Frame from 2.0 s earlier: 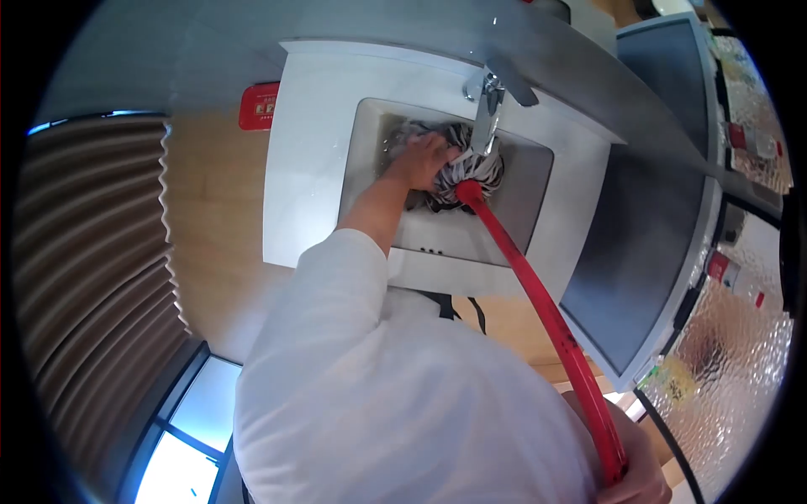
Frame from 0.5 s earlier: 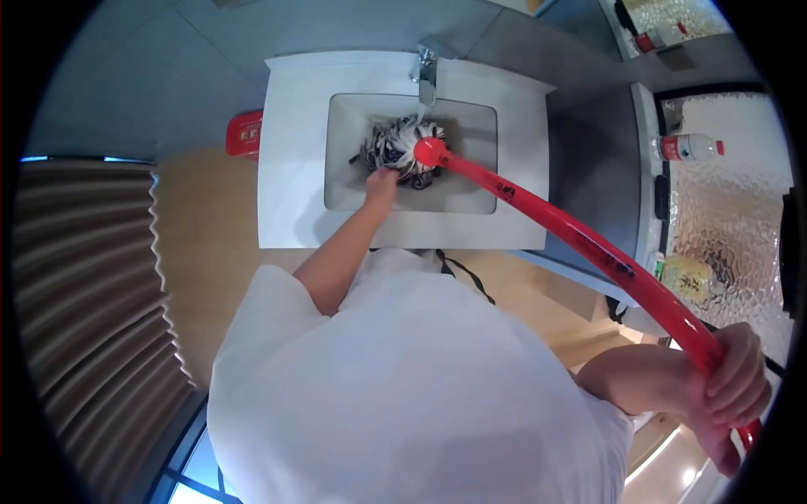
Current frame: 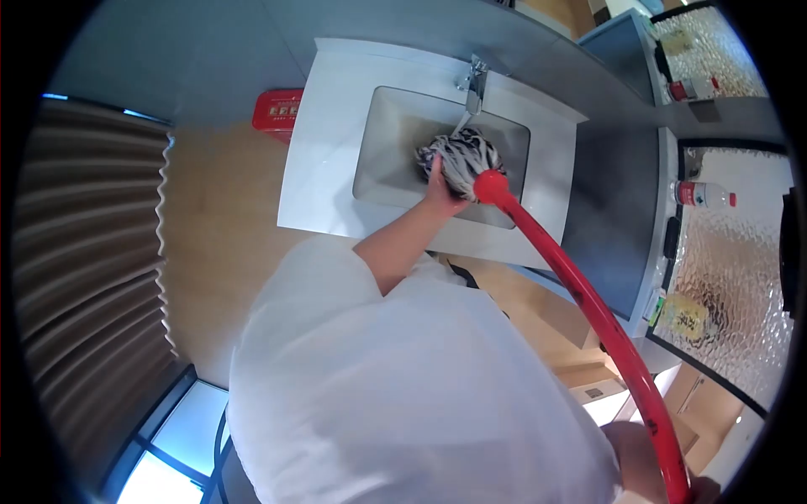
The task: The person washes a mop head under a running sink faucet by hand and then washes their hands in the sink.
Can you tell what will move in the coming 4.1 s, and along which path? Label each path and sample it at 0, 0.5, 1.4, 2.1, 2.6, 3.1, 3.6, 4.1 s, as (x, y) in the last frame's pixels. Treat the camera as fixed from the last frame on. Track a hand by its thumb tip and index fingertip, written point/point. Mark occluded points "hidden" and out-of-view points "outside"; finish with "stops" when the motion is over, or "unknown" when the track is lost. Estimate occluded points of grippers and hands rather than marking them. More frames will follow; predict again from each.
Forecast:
string mop with red handle: (490, 188) (490, 183) (490, 178) (489, 126) (491, 161) (476, 180) (487, 203) (520, 194)

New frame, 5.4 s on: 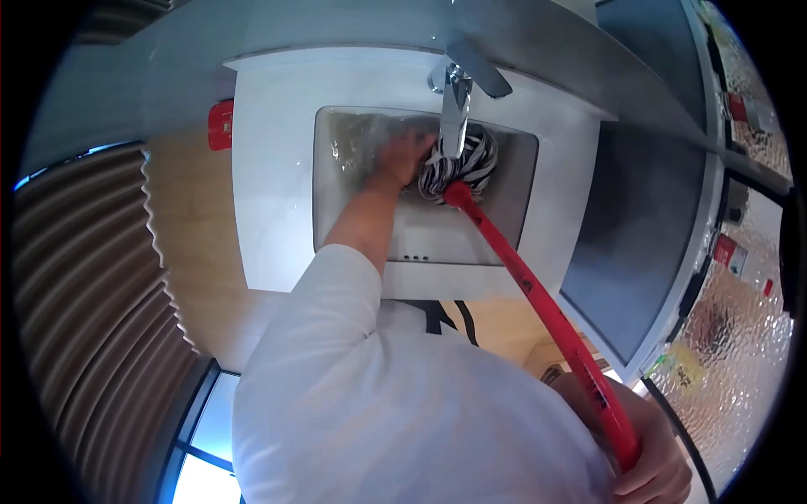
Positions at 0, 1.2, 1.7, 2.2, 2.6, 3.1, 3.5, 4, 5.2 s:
string mop with red handle: (458, 195) (440, 407) (421, 427) (470, 306) (490, 266) (480, 205) (480, 220) (467, 211) (478, 246)
left hand: (416, 155)/(429, 135) (390, 215)/(355, 184) (342, 212)/(307, 173) (417, 194)/(387, 145) (435, 204)/(447, 153) (431, 169)/(430, 138) (434, 171)/(417, 139) (414, 208)/(403, 160) (384, 224)/(393, 230)

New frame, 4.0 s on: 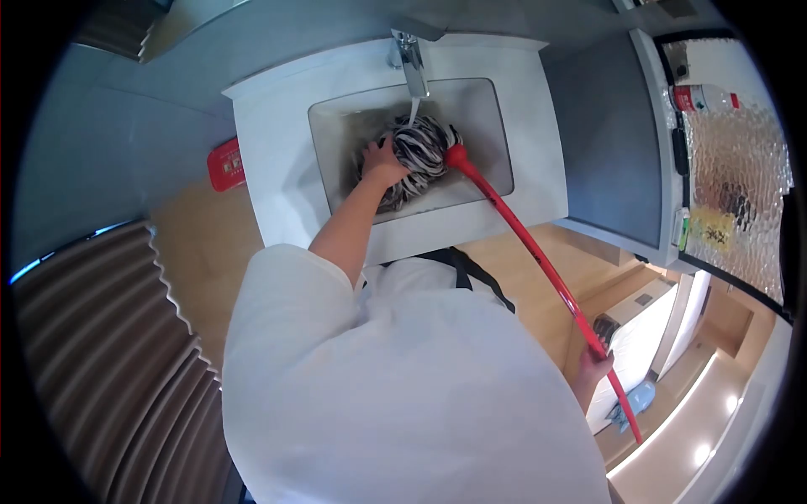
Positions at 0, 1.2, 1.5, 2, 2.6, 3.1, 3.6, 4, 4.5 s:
string mop with red handle: (456, 157) (471, 164) (496, 164) (507, 138) (493, 163) (441, 227) (425, 233) (446, 186) (463, 146)
left hand: (411, 170)/(389, 135) (388, 181)/(398, 187) (402, 190)/(419, 194) (443, 170)/(471, 159) (333, 160)/(351, 135) (391, 139)/(360, 135) (407, 161)/(398, 137) (345, 165)/(352, 151) (413, 199)/(422, 201)
right hand: (613, 349)/(607, 343) (471, 178)/(479, 178) (507, 190)/(503, 184) (542, 173)/(521, 168) (508, 170)/(504, 183) (445, 244)/(449, 242) (440, 254)/(441, 252) (488, 185)/(479, 199) (498, 152)/(483, 164)

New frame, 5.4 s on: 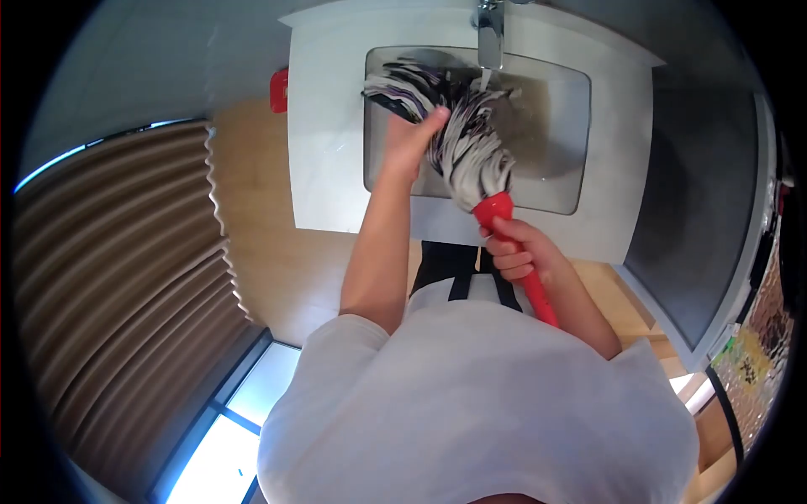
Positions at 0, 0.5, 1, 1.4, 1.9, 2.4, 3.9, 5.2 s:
string mop with red handle: (492, 208) (444, 219) (442, 229) (464, 218) (456, 192) (460, 179) (488, 178) (491, 168)
left hand: (441, 109)/(427, 90) (460, 153)/(452, 125) (459, 164)/(461, 133) (464, 126)/(465, 104) (450, 112)/(417, 89) (477, 103)/(448, 93) (479, 112)/(454, 75) (474, 110)/(450, 80)
right hand: (502, 215)/(493, 230) (441, 247)/(453, 249) (455, 218)/(444, 247) (478, 139)/(448, 145) (470, 130)/(458, 136) (481, 99)/(506, 106) (470, 100)/(491, 93) (468, 96)/(497, 87)

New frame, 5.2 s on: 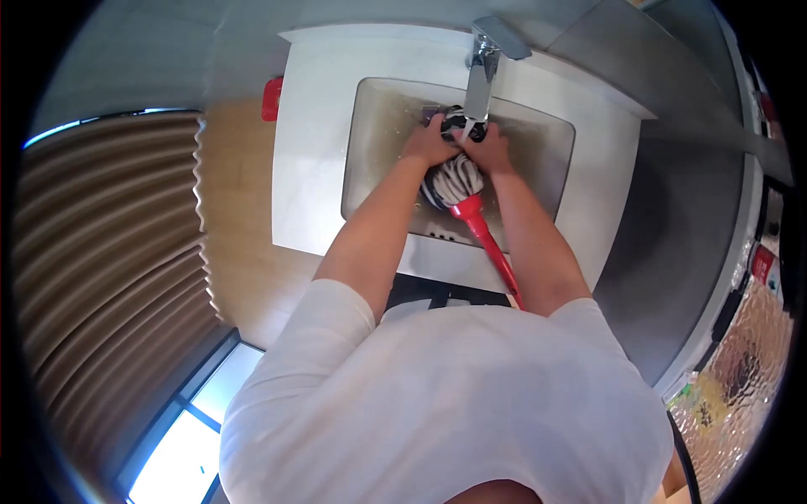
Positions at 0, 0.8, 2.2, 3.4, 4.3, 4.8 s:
string mop with red handle: (468, 208) (476, 218) (493, 206) (567, 289) (557, 290) (552, 285)
left hand: (459, 150)/(441, 116) (460, 145)/(454, 132) (403, 177)/(399, 166) (445, 171)/(461, 160) (437, 162)/(443, 150) (448, 102)/(454, 89)
right hand: (455, 136)/(485, 127) (457, 143)/(461, 141) (487, 231)/(503, 228) (540, 305)/(544, 316) (526, 307)/(531, 316) (525, 303)/(531, 312)

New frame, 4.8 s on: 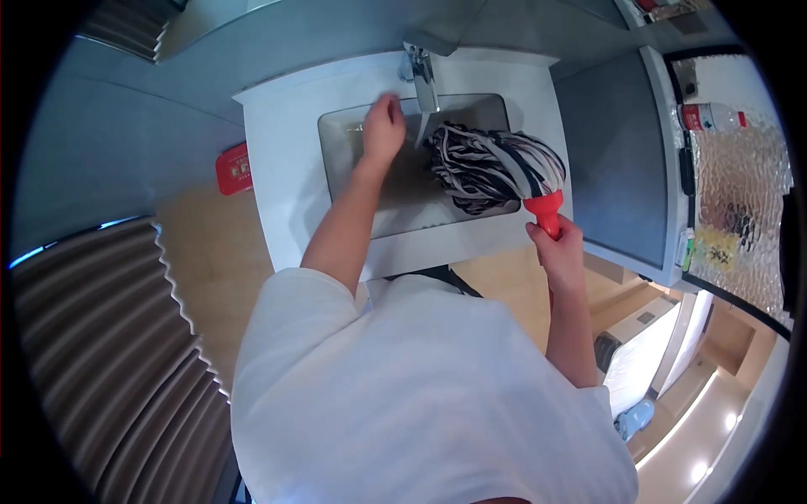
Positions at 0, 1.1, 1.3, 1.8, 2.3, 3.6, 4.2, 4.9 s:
string mop with red handle: (542, 203) (543, 211) (546, 213) (544, 212) (546, 214) (544, 220) (539, 211) (540, 198)
left hand: (400, 110)/(401, 98) (410, 174)/(410, 166) (407, 175)/(407, 166) (412, 170)/(414, 156) (414, 174)/(412, 172) (422, 154)/(415, 152) (417, 174)/(415, 167) (416, 178)/(415, 177)
right hand: (530, 225)/(537, 232) (530, 233)/(539, 240) (531, 234)/(538, 239) (532, 234)/(539, 242) (535, 237)/(545, 244) (535, 244)/(544, 252) (532, 234)/(541, 240) (533, 223)/(542, 228)

